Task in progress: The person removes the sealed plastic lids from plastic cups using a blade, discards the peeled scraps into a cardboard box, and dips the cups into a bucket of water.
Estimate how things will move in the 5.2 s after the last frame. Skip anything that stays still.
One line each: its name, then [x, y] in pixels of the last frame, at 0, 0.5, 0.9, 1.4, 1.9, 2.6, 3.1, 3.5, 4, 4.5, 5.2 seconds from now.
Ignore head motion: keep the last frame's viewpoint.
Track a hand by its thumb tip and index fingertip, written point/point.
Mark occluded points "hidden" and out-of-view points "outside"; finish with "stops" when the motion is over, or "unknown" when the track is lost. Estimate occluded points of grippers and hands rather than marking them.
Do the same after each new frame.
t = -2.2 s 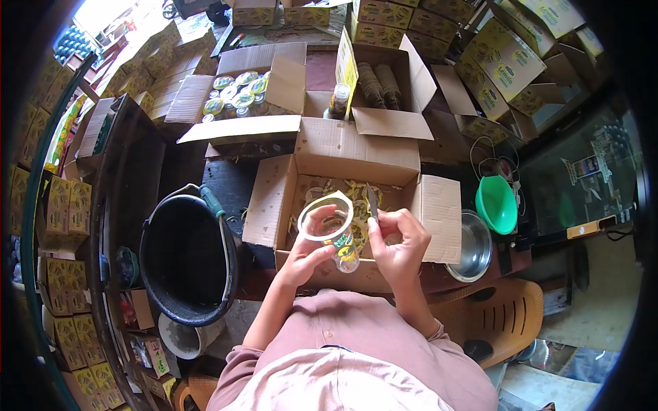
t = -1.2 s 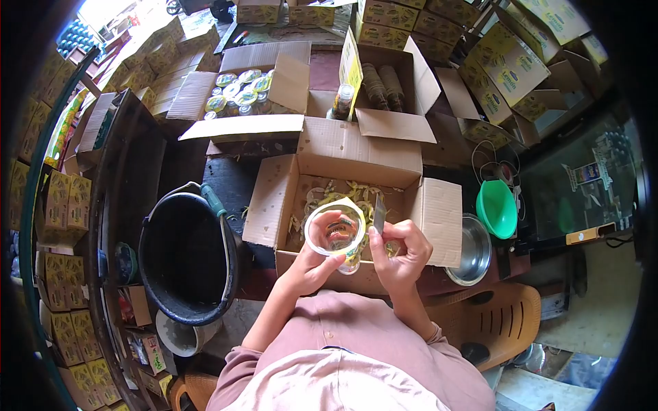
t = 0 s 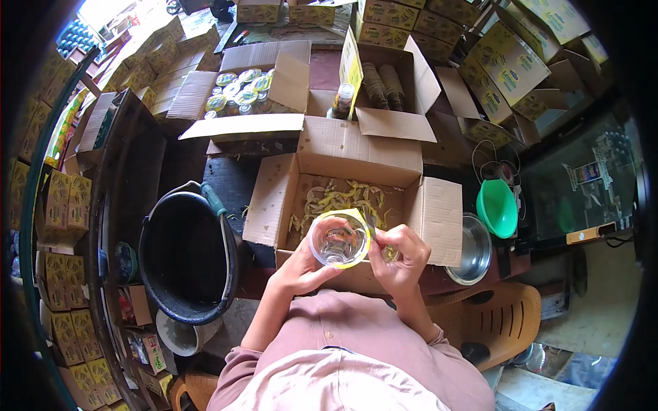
clear printed plastic cup: [338, 240] [337, 237] [341, 240] [346, 244] [340, 238] [342, 241] [342, 242] [337, 242] [345, 251] [343, 255] [330, 257]
left hand: [342, 269]/[342, 224] [356, 265]/[340, 217] [354, 265]/[342, 221] [355, 270]/[347, 226] [351, 263]/[334, 220] [345, 265]/[343, 220] [345, 266]/[345, 222] [352, 267]/[339, 218] [354, 274]/[349, 228] [349, 281]/[349, 230] [321, 264]/[337, 225]

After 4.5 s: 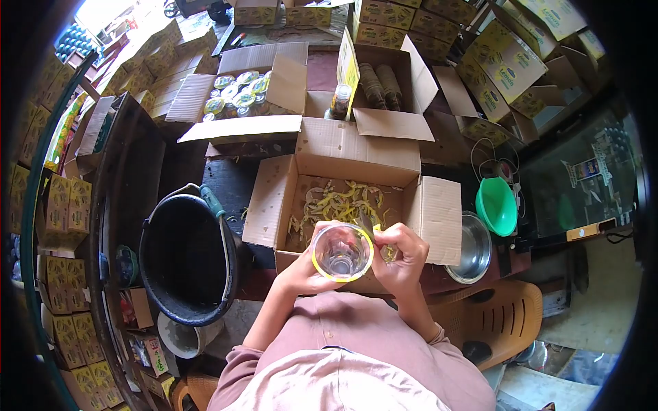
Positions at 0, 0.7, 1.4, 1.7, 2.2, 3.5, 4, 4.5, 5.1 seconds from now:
clear printed plastic cup: [341, 255] [328, 257] [335, 234] [336, 235] [339, 235] [307, 220] [240, 217] [188, 249] [182, 271]
left hand: [347, 281]/[347, 230] [319, 264]/[335, 224] [346, 255]/[335, 210] [349, 259]/[339, 213] [350, 260]/[341, 215] [313, 232]/[299, 197] [221, 223]/[221, 194] [183, 256]/[186, 236] [171, 271]/[177, 256]
right hand: [368, 240]/[374, 238] [367, 232]/[373, 230] [364, 236]/[373, 236] [364, 236]/[371, 236] [367, 236]/[373, 232] [377, 229]/[379, 208] [379, 232]/[378, 217] [374, 231]/[373, 215] [374, 233]/[381, 220]

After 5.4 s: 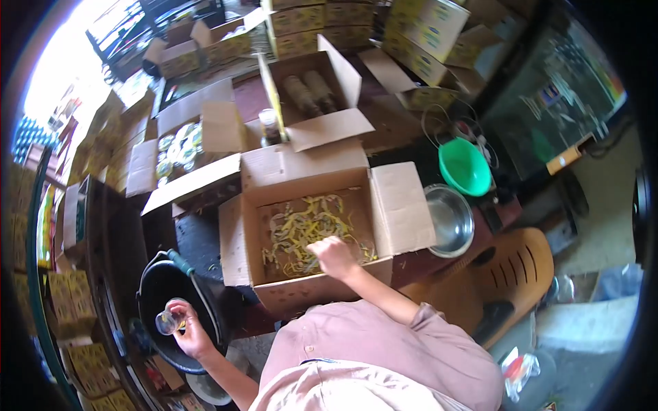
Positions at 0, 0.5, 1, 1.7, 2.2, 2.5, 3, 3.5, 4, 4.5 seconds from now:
clear printed plastic cup: [172, 320] [173, 316] [182, 317] [154, 299] [244, 112] [249, 110] [259, 124] [263, 120] [268, 116] [268, 116]
small metal blade: [314, 250] [314, 263] [320, 267] [336, 254] [338, 248] [339, 247] [340, 245] [339, 246] [337, 244] [336, 242]
left hand: [167, 319]/[167, 306] [164, 320]/[165, 304] [174, 313]/[172, 308] [153, 296]/[152, 281] [246, 126]/[234, 104] [262, 123]/[261, 116] [273, 137]/[270, 133] [263, 132]/[269, 108] [177, 156]/[170, 158] [195, 161]/[182, 166]
right hand: [322, 255]/[312, 251] [324, 272]/[312, 265] [335, 270]/[329, 263] [338, 258]/[336, 248] [335, 252]/[336, 241] stops

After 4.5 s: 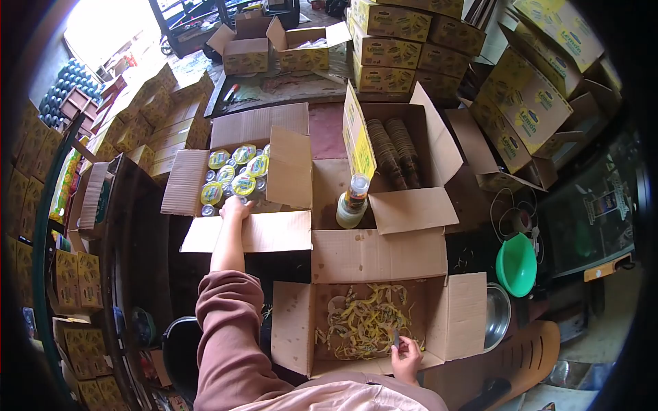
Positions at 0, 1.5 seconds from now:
left hand: [253, 204]/[236, 203] [161, 208]/[181, 190]

